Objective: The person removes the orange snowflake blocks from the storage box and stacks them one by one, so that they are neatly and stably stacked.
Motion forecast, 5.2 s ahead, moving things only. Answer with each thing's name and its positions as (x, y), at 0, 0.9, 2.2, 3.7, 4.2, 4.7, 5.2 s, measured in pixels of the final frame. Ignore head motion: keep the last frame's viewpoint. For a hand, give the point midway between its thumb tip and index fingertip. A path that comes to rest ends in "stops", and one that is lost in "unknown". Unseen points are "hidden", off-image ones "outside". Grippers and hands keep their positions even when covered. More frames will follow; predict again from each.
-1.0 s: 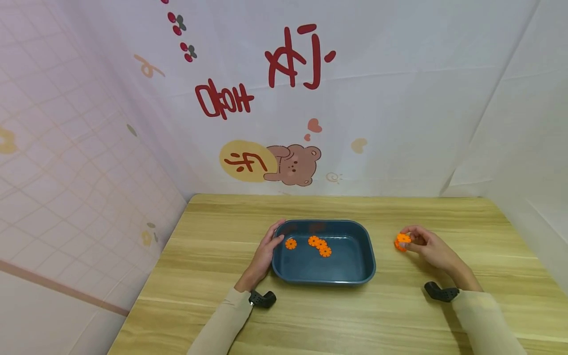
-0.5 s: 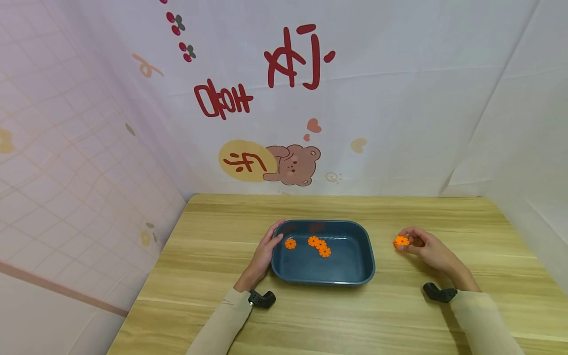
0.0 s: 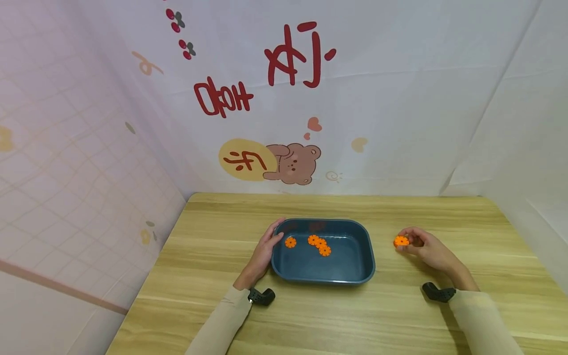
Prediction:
right hand: (401, 245) (401, 246) (353, 220) (294, 244) (291, 245) (291, 250) (291, 253)

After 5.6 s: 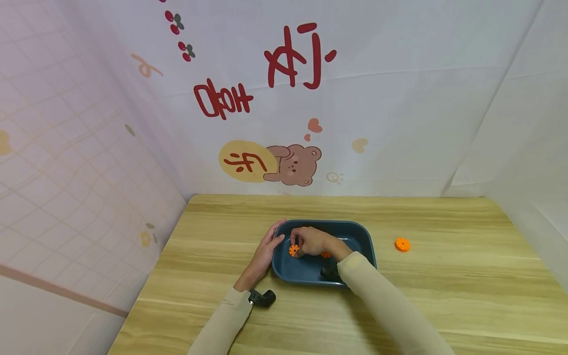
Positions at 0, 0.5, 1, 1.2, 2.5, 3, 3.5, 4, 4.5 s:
orange snowflake block: (293, 250) (296, 251) (301, 241) (305, 237) (328, 234) (348, 230) (374, 228) (394, 233) (406, 239)
right hand: (293, 253) (297, 252) (297, 242) (301, 238) (326, 239) (346, 236) (374, 232) (393, 237) (406, 242)

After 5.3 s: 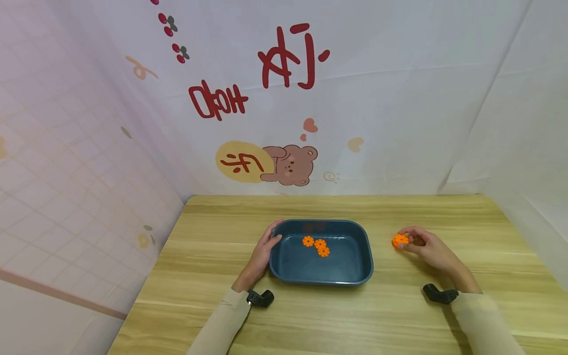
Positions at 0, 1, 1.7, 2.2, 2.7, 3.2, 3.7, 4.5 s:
right hand: (402, 243) (400, 244) (400, 245) (399, 237) (372, 222) (338, 218) (314, 237) (308, 245)

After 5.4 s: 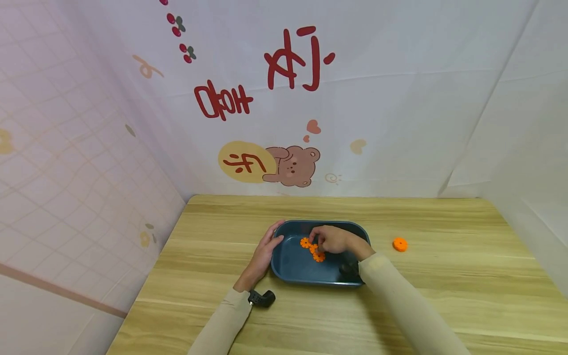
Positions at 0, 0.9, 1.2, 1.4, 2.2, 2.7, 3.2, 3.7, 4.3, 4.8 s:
orange snowflake block: (314, 249) (315, 255) (316, 256) (318, 255) (328, 242) (339, 238) (350, 236) (367, 230) (387, 228) (400, 233)
right hand: (314, 250) (317, 256) (318, 256) (317, 255) (327, 243) (338, 241) (348, 241) (367, 236) (387, 232) (401, 238)

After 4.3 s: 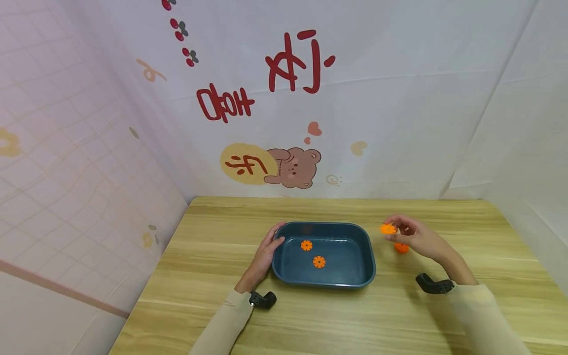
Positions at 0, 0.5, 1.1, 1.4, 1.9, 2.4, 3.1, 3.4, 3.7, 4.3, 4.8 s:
orange snowflake block: (388, 229) (401, 234) (402, 240) stops
right hand: (388, 233) (402, 239) (403, 244) (403, 245) (402, 246) (403, 247) (403, 243) (392, 232) (376, 224) (328, 225) (306, 243)

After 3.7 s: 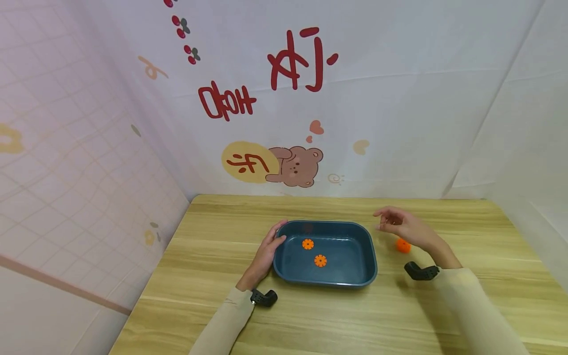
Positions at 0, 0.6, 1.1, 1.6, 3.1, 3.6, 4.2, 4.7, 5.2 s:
orange snowflake block: (308, 245) (308, 245) (308, 245) (309, 247) (324, 234) (343, 229) (378, 226) (399, 232) (405, 241)
right hand: (377, 224) (329, 224) (307, 242) (309, 250) (321, 235) (341, 233) (378, 231) (400, 236) (407, 244)

